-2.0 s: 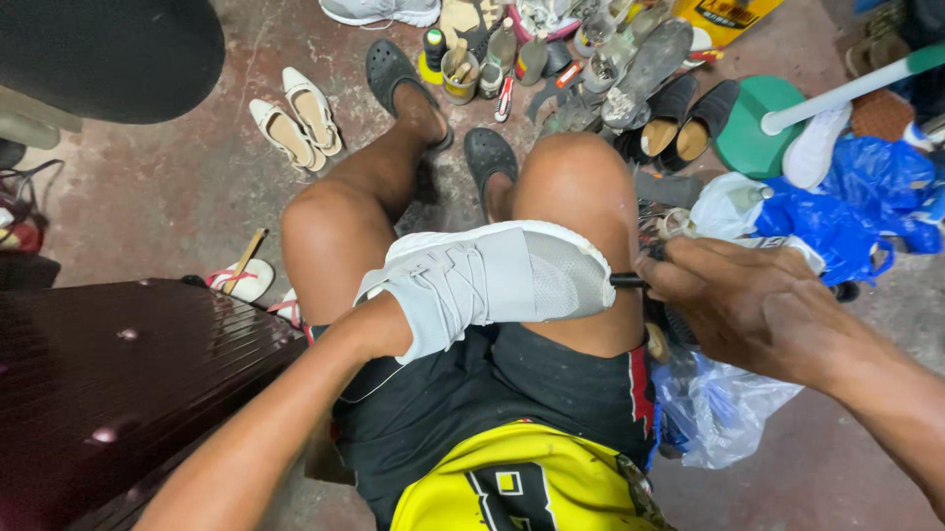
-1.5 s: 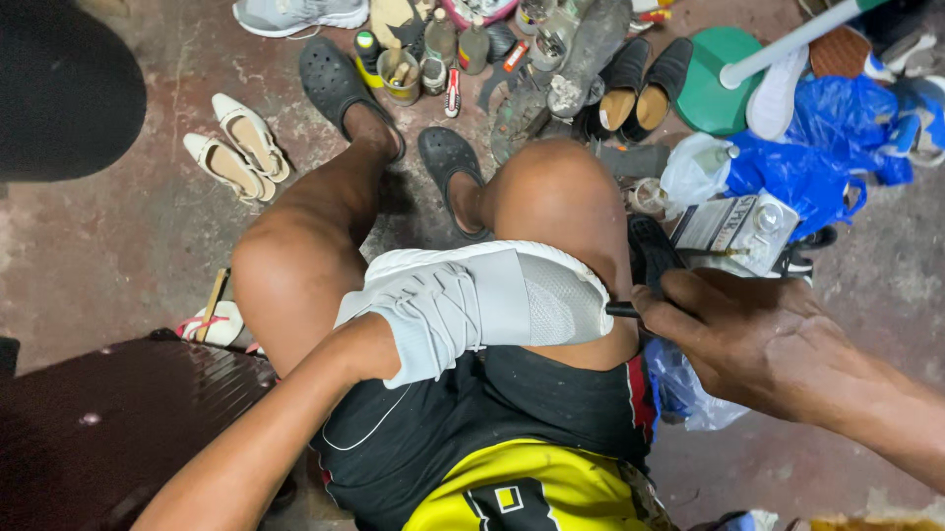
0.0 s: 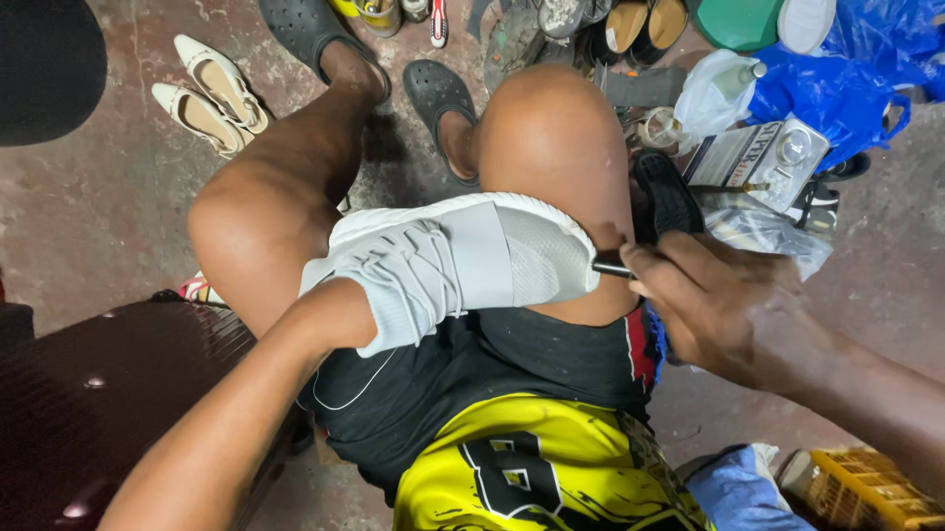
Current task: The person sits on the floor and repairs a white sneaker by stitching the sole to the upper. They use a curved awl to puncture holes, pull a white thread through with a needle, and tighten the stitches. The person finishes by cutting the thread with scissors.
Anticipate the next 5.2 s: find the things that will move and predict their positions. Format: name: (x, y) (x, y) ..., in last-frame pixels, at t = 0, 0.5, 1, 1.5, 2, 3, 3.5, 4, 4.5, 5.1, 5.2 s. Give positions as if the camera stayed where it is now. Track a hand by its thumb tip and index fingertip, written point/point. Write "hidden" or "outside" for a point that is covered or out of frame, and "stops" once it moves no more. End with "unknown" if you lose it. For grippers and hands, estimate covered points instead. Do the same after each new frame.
light grey sneaker with white sole: (455, 261) (439, 264) (424, 274) (419, 279) (425, 245) (418, 242) (421, 242) (423, 238) (425, 237) (409, 216) (458, 241)
black-handled stitching awl: (617, 268) (611, 252) (609, 242) (613, 241) (611, 244) (588, 246) (613, 247) (613, 241) (647, 240) (694, 239) (673, 258)
white thread: (351, 398) (335, 392) hidden hidden hidden hidden hidden (592, 243) (588, 264) (576, 247) (517, 281)
left hand: (424, 307)/(432, 272) (414, 315)/(416, 276) (389, 334)/(394, 312) (321, 402)/(336, 354) (587, 280)/(572, 225) (587, 276)/(568, 226) (586, 278)/(569, 224) (590, 276)/(571, 224) (589, 282)/(573, 226) (551, 313)/(519, 243) (411, 270)/(343, 239)
right hand: (649, 300)/(627, 256) (610, 267)/(634, 238) (607, 261)/(643, 236) (606, 254)/(658, 236) (693, 272)/(635, 237) (629, 251)/(635, 231) (679, 287)/(635, 253) (719, 277)/(619, 225) (672, 288)/(618, 263) (641, 289)/(615, 241) (601, 328)/(587, 229)

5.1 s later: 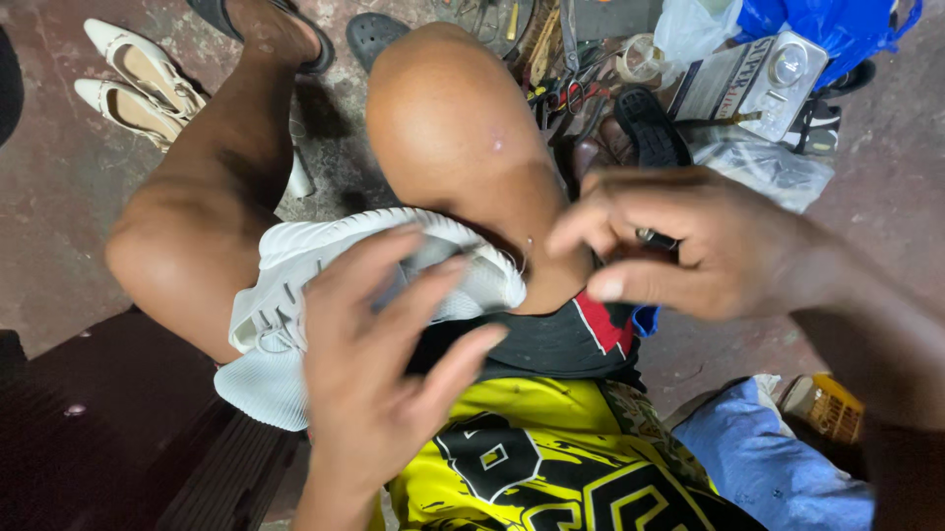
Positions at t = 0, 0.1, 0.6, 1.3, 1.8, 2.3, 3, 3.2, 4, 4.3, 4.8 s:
light grey sneaker with white sole: (317, 268) (373, 291) (379, 311) (375, 305) (373, 297) (385, 289) (402, 288) (397, 281) (351, 286) (322, 342) (287, 368)
black-handled stitching awl: (653, 239) (626, 269) (560, 289) (568, 287) (555, 288) (561, 286) (573, 287) (571, 286) (622, 279) (637, 248) (631, 256)
white thread: (526, 258) (473, 294) (324, 395) (300, 402) (322, 386) (326, 379) (354, 387) (317, 386) hidden hidden hidden
left hand: (494, 346)/(447, 278) (319, 338)/(239, 313) (289, 424)/(309, 450) (267, 439)/(292, 471) (289, 430)/(265, 395) (265, 424)/(282, 441) (324, 419)/(331, 408) (276, 432)/(280, 430) (538, 363)/(480, 281) (528, 343)/(493, 267) (492, 419)/(428, 371)
right hand: (599, 299)/(567, 246) (558, 345)/(531, 242) (517, 300)/(506, 224) (502, 294)/(494, 215) (508, 290)/(500, 223) (512, 283)/(504, 224) (524, 285)/(510, 221) (521, 284)/(509, 220) (543, 319)/(535, 227) (571, 262)/(567, 253) (634, 216)/(615, 209)

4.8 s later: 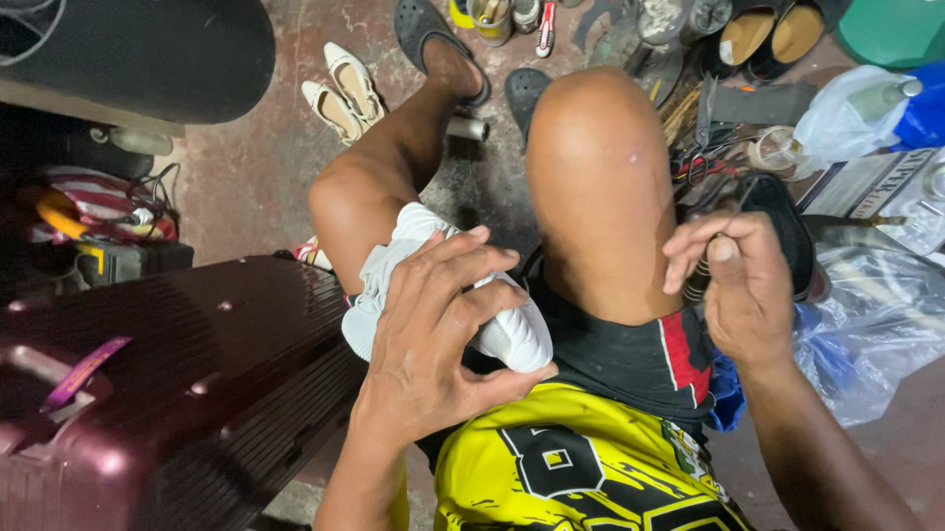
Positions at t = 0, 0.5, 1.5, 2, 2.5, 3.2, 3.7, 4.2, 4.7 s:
light grey sneaker with white sole: (406, 265) (385, 279) (419, 263) (438, 254) (467, 266) (463, 257) (464, 248) stops
black-handled stitching awl: (703, 271) (560, 373) (592, 314) (642, 308) (700, 301) stops
left hand: (547, 366)/(514, 293) (524, 382)/(495, 312) (564, 330)/(562, 255) (572, 322)/(583, 239) (308, 309)/(277, 278) (393, 344)/(385, 339) (371, 350)/(354, 322) (350, 335)/(347, 326) (381, 348)/(376, 342)
right hand: (713, 246)/(696, 239) (624, 392)/(571, 356) (673, 386)/(605, 309) (630, 340)/(601, 289) (605, 328)/(624, 255) (391, 322)/(377, 295) (398, 315)/(386, 293) stops

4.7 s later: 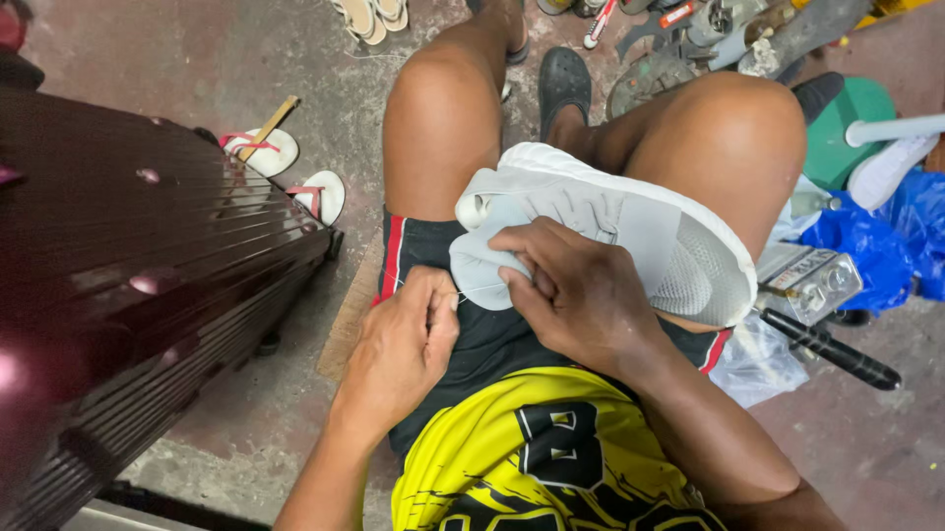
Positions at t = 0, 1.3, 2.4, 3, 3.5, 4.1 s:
light grey sneaker with white sole: (613, 229) (608, 241) (593, 253) (609, 262) (634, 269) (609, 254)
left hand: (453, 301)/(445, 292) (474, 307)/(474, 283) (474, 283)/(484, 256) (523, 252)/(532, 235) (515, 294)/(514, 274) (541, 301)/(550, 267)
right hand: (507, 279)/(500, 248) (505, 303)/(508, 276) (511, 368)/(549, 333) (499, 354)/(531, 358) (466, 310)/(491, 271) (457, 309)/(450, 284)

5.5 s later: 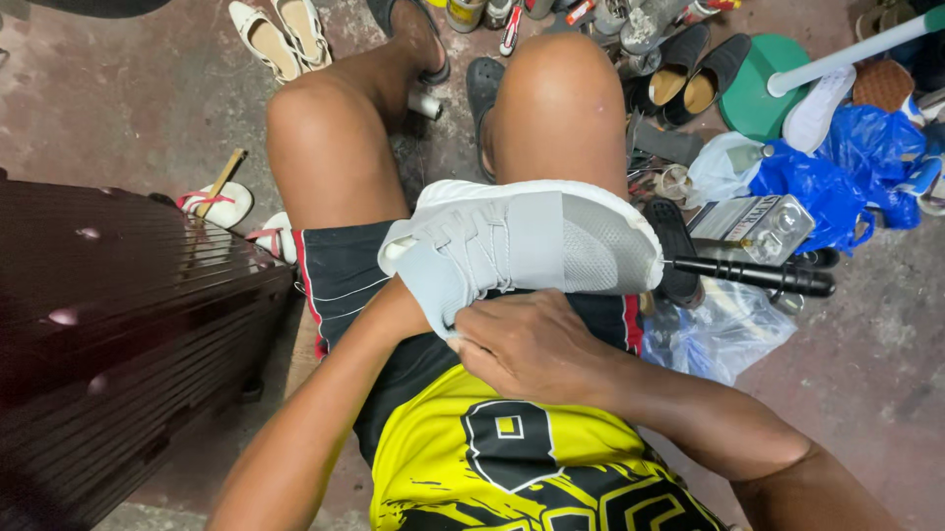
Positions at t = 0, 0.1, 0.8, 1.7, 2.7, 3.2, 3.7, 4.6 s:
light grey sneaker with white sole: (517, 248) (514, 247) (523, 229) (524, 238) (475, 267) (472, 272) (484, 269) (469, 281)
black-handled stitching awl: (753, 274) (753, 274) (753, 274) (753, 274) (682, 300) (671, 306) (696, 308) (694, 249)
white thread: (340, 302) (337, 302) hidden (347, 308) hidden hidden hidden (317, 293)
left hand: (479, 294)/(496, 258) (477, 294)/(494, 257) (505, 313)/(505, 280) (491, 279)/(487, 260) (429, 262)/(419, 251) (437, 257)/(424, 248) (443, 249)/(430, 241) (421, 301)/(407, 294)
right hand: (454, 357)/(486, 345) (453, 357)/(489, 339) (417, 344)/(422, 312) (388, 398)/(389, 357) (688, 319)/(696, 289) (677, 330)/(685, 295) (692, 326)/(704, 290) (690, 265)/(716, 254)

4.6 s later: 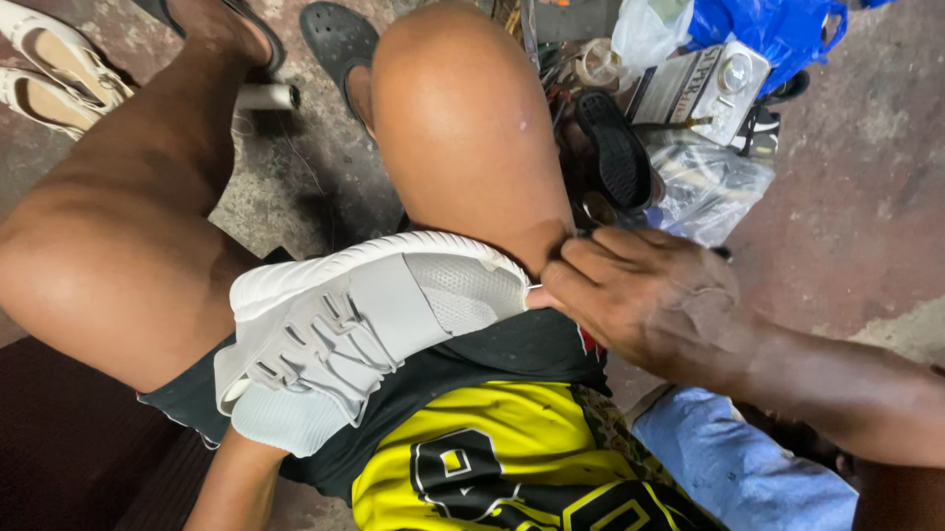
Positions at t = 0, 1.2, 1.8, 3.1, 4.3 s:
light grey sneaker with white sole: (372, 322) (347, 328) (344, 333) (431, 323) (427, 348)
black-handled stitching awl: (540, 286) (561, 289) hidden (602, 322) (729, 335)
white thread: (207, 440) (537, 295) (563, 290) (402, 357) (621, 356)
left hand: (328, 376)/(312, 371) (537, 323)/(516, 275) (528, 328)/(511, 275) (357, 359)/(358, 336) (608, 385)/(626, 275)
right hand: (541, 309)/(567, 283) (644, 295)/(552, 275) (672, 279)/(632, 253) (535, 337)/(497, 303) (658, 352)/(647, 348)

